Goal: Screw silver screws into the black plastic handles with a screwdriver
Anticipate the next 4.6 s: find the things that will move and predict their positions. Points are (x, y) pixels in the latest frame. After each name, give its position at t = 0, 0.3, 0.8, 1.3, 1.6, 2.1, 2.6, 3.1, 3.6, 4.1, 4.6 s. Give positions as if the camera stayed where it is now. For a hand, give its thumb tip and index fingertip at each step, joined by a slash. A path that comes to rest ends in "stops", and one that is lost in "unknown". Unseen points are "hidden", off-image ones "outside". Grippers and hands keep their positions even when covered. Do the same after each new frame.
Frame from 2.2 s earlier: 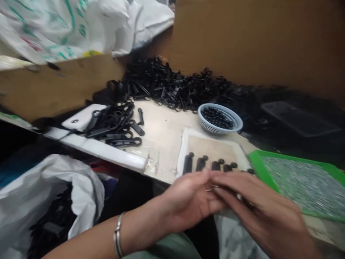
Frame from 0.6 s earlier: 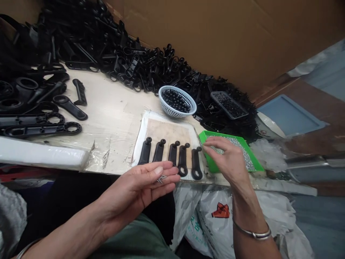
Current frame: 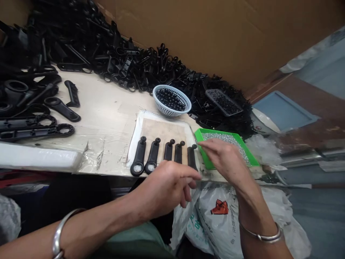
left hand: (188, 180)/(200, 187) (191, 181)/(199, 187) (197, 177)/(198, 188) (195, 179)/(200, 189) (198, 180)/(199, 190) (197, 184)/(199, 194) (195, 162)/(201, 163) (173, 154)/(180, 159) (174, 159)/(180, 160) (178, 165)/(182, 161) (177, 163)/(183, 162)
right hand: (203, 146)/(196, 146) (201, 147)/(197, 153) (197, 149)/(198, 153) (196, 147)/(193, 144) (197, 147)/(193, 146) (199, 148)/(198, 152) (203, 142)/(204, 144) (196, 141)/(197, 143) (198, 143)/(197, 144) (197, 148)/(197, 152) (196, 149)/(193, 147)

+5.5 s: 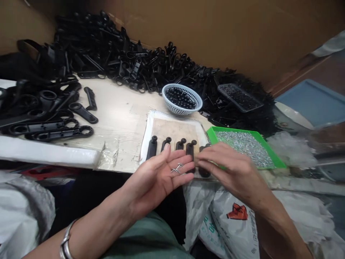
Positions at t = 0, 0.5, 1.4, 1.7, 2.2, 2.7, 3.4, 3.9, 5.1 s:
bunch of small silver screws: (177, 169) (173, 172) (167, 168) (166, 167) (167, 167) (165, 168) (161, 166) (160, 166) (137, 163)
left hand: (172, 147)/(185, 153) (167, 143)/(187, 151) (165, 146)/(175, 151) (163, 145)/(176, 149) (155, 140)/(177, 147) (154, 139)/(178, 148) (155, 141)/(171, 149) (150, 139)/(171, 147) (124, 136)/(149, 142)
right hand: (202, 162)/(196, 158) (182, 167)/(174, 167) (196, 141)/(195, 140) (199, 144)/(197, 141) (180, 163)/(173, 160) (176, 164)/(172, 165) (186, 137)/(185, 139) (185, 141)/(184, 140) (173, 138)/(172, 138)

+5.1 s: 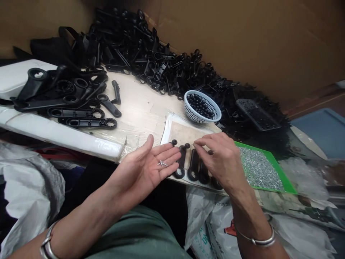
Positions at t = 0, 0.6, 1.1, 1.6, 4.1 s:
bunch of small silver screws: (162, 164) (161, 164) (159, 164) (148, 156) hidden
left hand: (155, 136)/(173, 145) (153, 136)/(173, 145) (150, 135)/(171, 145) (139, 131)/(158, 138) (216, 189)/(228, 180)
right hand: (197, 145)/(196, 145) (194, 149)/(191, 146) (168, 170)/(159, 168) (181, 142)/(178, 141) outside

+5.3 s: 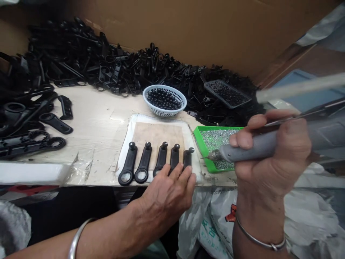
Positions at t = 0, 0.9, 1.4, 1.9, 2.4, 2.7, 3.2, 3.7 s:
grey electric screwdriver: (280, 142) (279, 149) (271, 149) (265, 144) (255, 141) (269, 140) (297, 158) (313, 175)
left hand: (182, 194)/(195, 178) (186, 200)/(197, 185) (183, 201)/(197, 185) (183, 202)/(197, 186) (183, 199)/(197, 184) (182, 198)/(195, 185) (192, 175)/(190, 171) (190, 169)/(188, 170)
right hand: (286, 116)/(271, 118) (297, 120)/(277, 130) (281, 124)/(262, 131) (271, 119)/(256, 125) (253, 119)/(242, 124) (276, 114)/(261, 119) unknown

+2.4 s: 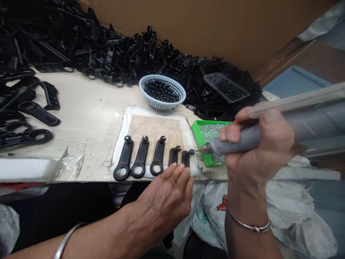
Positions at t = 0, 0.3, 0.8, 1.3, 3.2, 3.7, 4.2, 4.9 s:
grey electric screwdriver: (264, 135) (279, 134) (314, 153) hidden hidden hidden hidden (307, 201)
left hand: (181, 193)/(194, 178) (180, 192)/(193, 179) (191, 170)/(189, 166) (192, 164)/(188, 165) (175, 174)/(186, 158) (174, 177)/(195, 161) stops
right hand: (264, 111)/(250, 117) (291, 105)/(272, 111) unknown

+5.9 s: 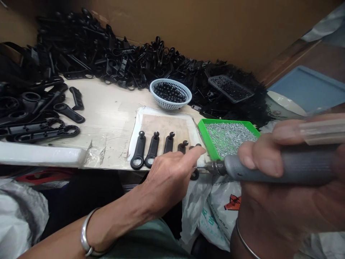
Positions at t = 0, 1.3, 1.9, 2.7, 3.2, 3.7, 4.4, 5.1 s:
grey electric screwdriver: (288, 165) (272, 126) (267, 125) (244, 114) (257, 111) (235, 113) (230, 111) (223, 109)
left hand: (187, 164)/(202, 151) (188, 178)/(195, 173) (189, 178)/(196, 173) (189, 180)/(198, 172) (189, 176)/(194, 177) (189, 176)/(194, 175) stops
right hand: (337, 134)/(314, 136) (285, 99)/(269, 104) (274, 106)/(259, 109) (226, 104)/(225, 117) (266, 85)/(261, 82) (232, 96)/(235, 94) (223, 95)/(228, 92) (215, 93)/(212, 97)

